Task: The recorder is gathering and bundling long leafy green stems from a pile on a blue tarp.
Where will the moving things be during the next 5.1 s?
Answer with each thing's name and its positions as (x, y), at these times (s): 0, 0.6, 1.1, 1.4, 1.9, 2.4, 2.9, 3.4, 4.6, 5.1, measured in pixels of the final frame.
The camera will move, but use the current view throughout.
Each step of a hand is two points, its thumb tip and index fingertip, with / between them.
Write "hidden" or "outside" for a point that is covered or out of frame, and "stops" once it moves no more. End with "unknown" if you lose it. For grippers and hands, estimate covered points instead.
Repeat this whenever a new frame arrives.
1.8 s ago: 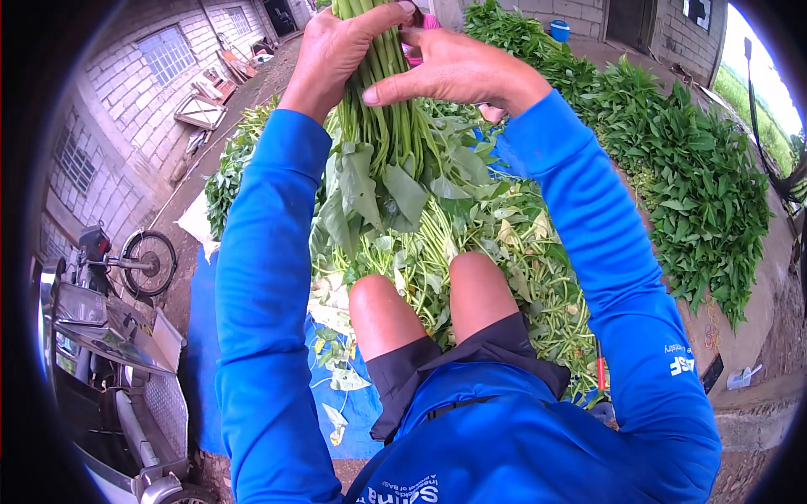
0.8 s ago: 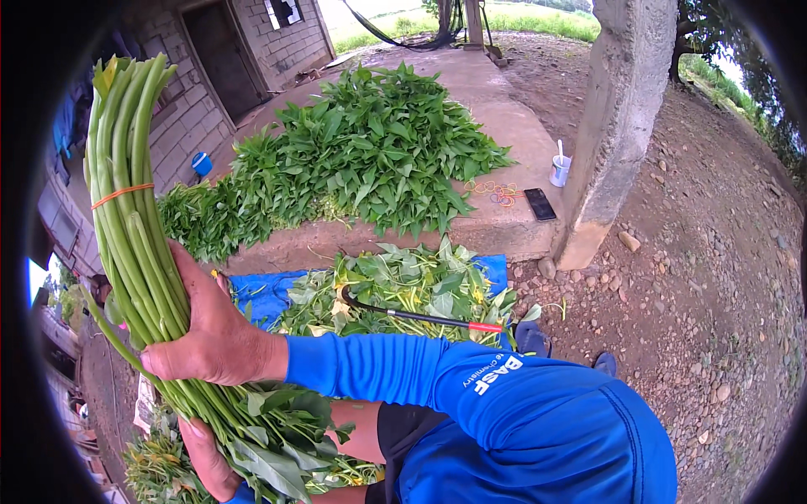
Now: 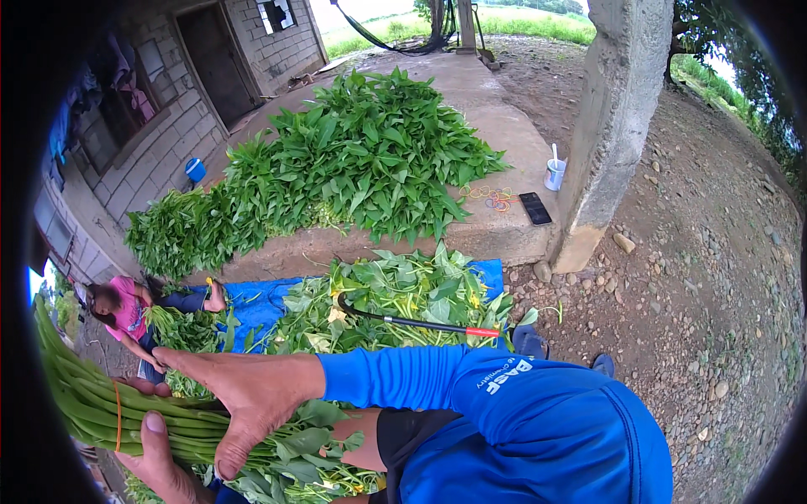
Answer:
leafy stem bundle with orange rubber band: (189, 428) (190, 476) (224, 432) (198, 282) (238, 175) hidden hidden hidden hidden hidden
left hand: (140, 407)/(113, 372) (129, 463)/(110, 409) (170, 464)/(144, 425) (274, 499)/(272, 497) outside outside (227, 489)/(230, 487) outside outside outside
right hand: (254, 482)/(154, 339) outside/(170, 449) (287, 482)/(230, 424) (190, 315)/(181, 260) (283, 201)/(288, 197) (413, 318)/(407, 318) (281, 410)/(273, 396) (315, 444)/(279, 411) (323, 426)/(325, 420) (326, 426)/(322, 418)

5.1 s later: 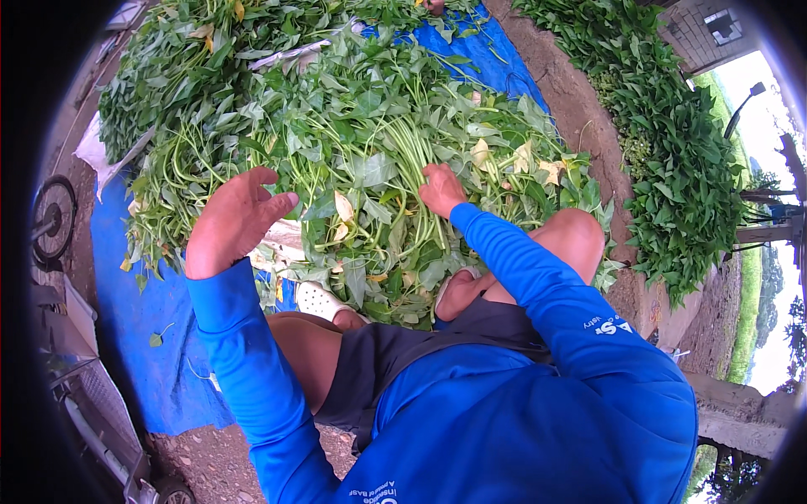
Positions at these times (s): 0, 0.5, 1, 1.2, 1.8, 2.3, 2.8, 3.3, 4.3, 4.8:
loose bunch of leafy green stems: (422, 170) (425, 134) (499, 98) (481, 134) (409, 183) (332, 193) (303, 177) (292, 182) (256, 209) (271, 200)
long leafy green stem: hidden hidden hidden hidden hidden hidden hidden hidden (440, 201) (458, 207)
left hand: (290, 197)/(269, 178) (305, 199)/(280, 178) (308, 197)/(284, 173) (346, 179)/(335, 172) (416, 226)/(416, 228) (324, 177)/(341, 183) (291, 160)/(307, 162) (288, 167)/(303, 171) (252, 181)/(274, 184) (277, 195)/(298, 207)
right hand: (421, 183)/(427, 174) (435, 147)/(445, 145) (514, 128)/(510, 127) (492, 158)/(482, 151) (414, 174)/(406, 174) (426, 216)/(417, 226) (395, 250)/(375, 259) (389, 320)/(401, 319) (420, 226)/(422, 229) (459, 212)/(453, 207)

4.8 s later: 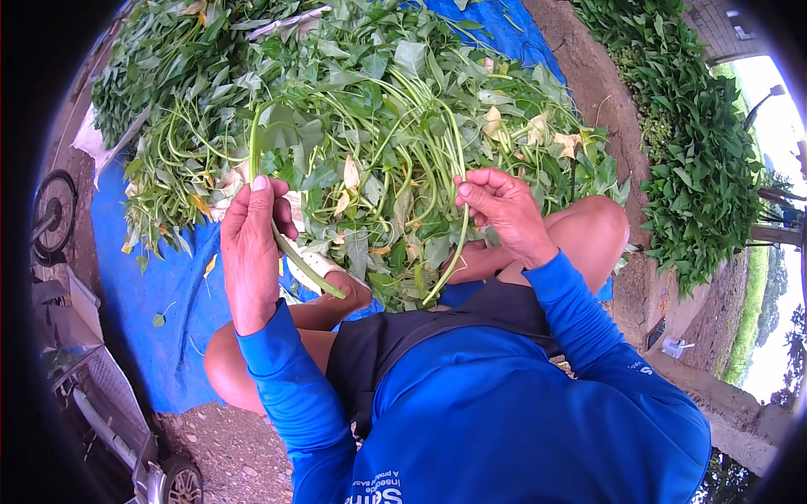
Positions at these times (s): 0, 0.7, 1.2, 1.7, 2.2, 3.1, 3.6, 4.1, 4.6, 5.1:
loose bunch of leafy green stems: (256, 183) (343, 169) (295, 177) (232, 191) (239, 192) (315, 185) (352, 193) (253, 186) (312, 183) (320, 179)
long leafy green stem: (463, 183) (348, 169) (329, 202) hidden hidden hidden hidden hidden hidden hidden
green stem with yellowed leaves: hidden hidden hidden (372, 179) (418, 198) (487, 169) (369, 220) hidden hidden hidden
left hand: (262, 178)/(287, 188) (357, 168)/(367, 180) (304, 169)/(320, 179) (229, 178)/(250, 189) (237, 180)/(258, 194) (329, 176)/(331, 196) (359, 190)/(379, 205) (266, 164)/(279, 185) (326, 183)/(334, 202) (342, 182)/(345, 200)
right hand: (463, 188)/(457, 182) (382, 195)/(377, 173) (399, 252)/(392, 258) (349, 203)/(347, 203) (418, 204)/(422, 181) (508, 187)/(495, 183) (402, 250)/(389, 244) (515, 142)/(510, 144) (455, 133)/(461, 125) (522, 105)/(516, 98)

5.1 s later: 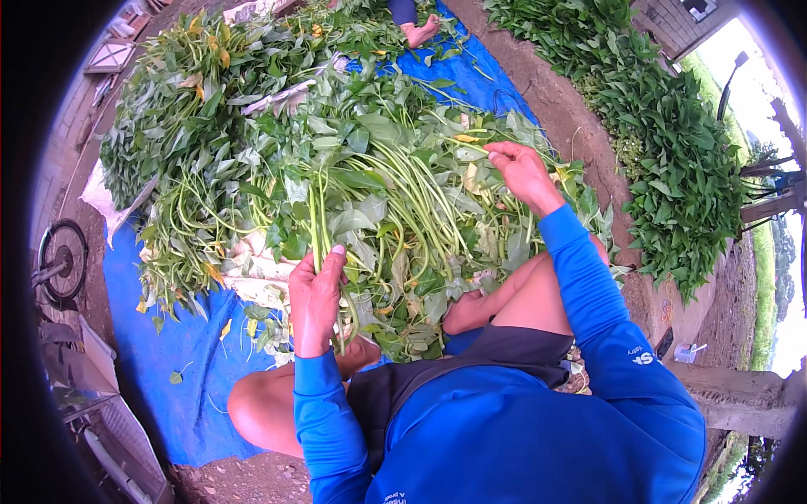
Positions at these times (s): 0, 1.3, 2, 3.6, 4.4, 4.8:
loose bunch of leafy green stems: (320, 246) (288, 246) (291, 248) (349, 257) (361, 246) (363, 250)
long leafy green stem: hidden hidden (447, 172) (377, 230) (374, 247) (374, 252)
left hand: (339, 247)/(345, 263) (296, 237)/(308, 253) (302, 243)/(309, 258) (380, 251)/(377, 248) (381, 256)/(381, 255) (380, 259)/(380, 256)
right hand: (491, 154)/(486, 148) (444, 261)/(444, 246) (441, 169)/(439, 165) (390, 230)/(380, 216) (384, 223)/(381, 203) (386, 233)/(389, 236)

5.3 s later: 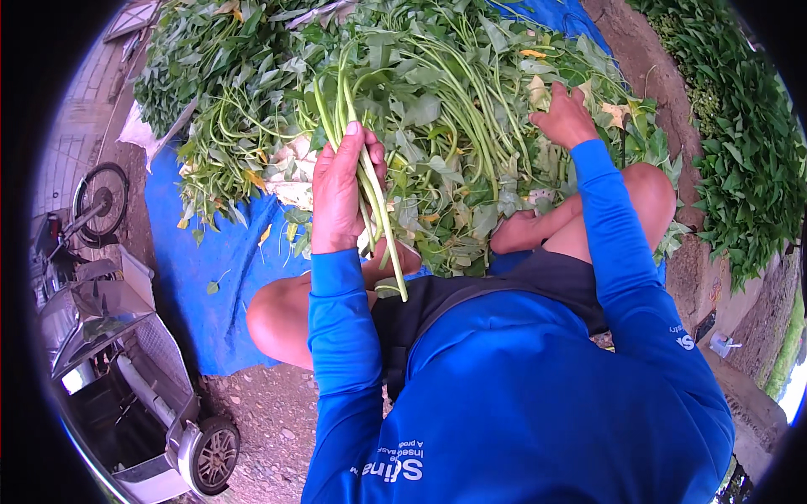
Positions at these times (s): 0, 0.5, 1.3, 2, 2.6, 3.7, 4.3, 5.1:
loose bunch of leafy green stems: (347, 139) (314, 139) (299, 140) (269, 160) (312, 141) (374, 140) (380, 144) (374, 130)
long leafy green stem: hidden hidden hidden hidden (512, 81) (395, 115) hidden hidden
left hand: (353, 124)/(369, 140) (313, 128)/(335, 135) (294, 131)/(315, 138) (252, 146)/(270, 151) (314, 128)/(332, 142) (397, 131)/(404, 134) (406, 147)/(407, 148) (396, 118)/(404, 134)
right hand: (537, 108)/(558, 92) (435, 196)/(429, 203) (390, 206)/(398, 197) (465, 188)/(469, 175) (514, 89)/(519, 88) (451, 190)/(445, 172) (429, 119)/(435, 131) (411, 63)/(411, 63)

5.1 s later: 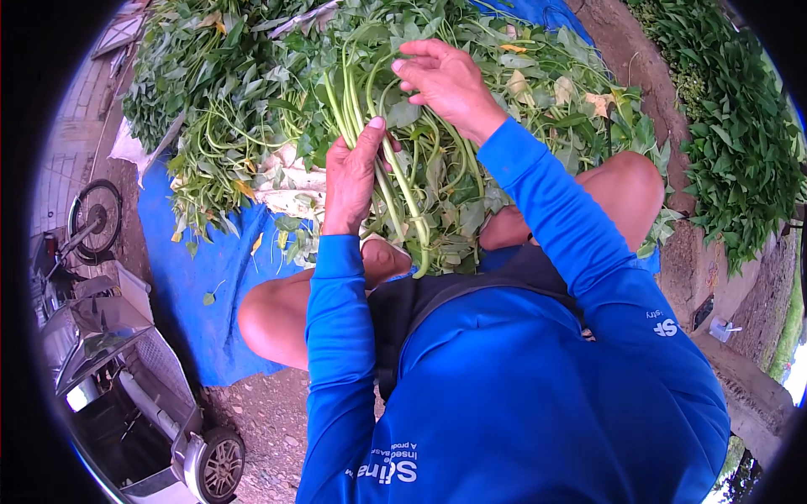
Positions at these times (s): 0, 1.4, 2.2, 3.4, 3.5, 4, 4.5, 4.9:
loose bunch of leafy green stems: (359, 132) (290, 151) (293, 157) (328, 156) (341, 153) (345, 146) (318, 139) (305, 150)
long leafy green stem: hidden hidden (457, 99) (435, 96) (423, 109) (381, 170) (367, 170) (357, 169)
left hand: (380, 119)/(389, 134) (287, 135)/(310, 144) (299, 135)/(311, 153) (351, 143)/(357, 149) (363, 143)/(371, 144) (351, 133)/(367, 138) (329, 123)/(334, 130) (312, 135)/(328, 140)
right hand: (393, 64)/(394, 64) (421, 191)/(413, 198) (460, 100)/(463, 93) (436, 106)/(438, 88) (432, 113)/(432, 96) (403, 166)/(386, 146) (421, 200)/(421, 197) (415, 189)/(408, 201)

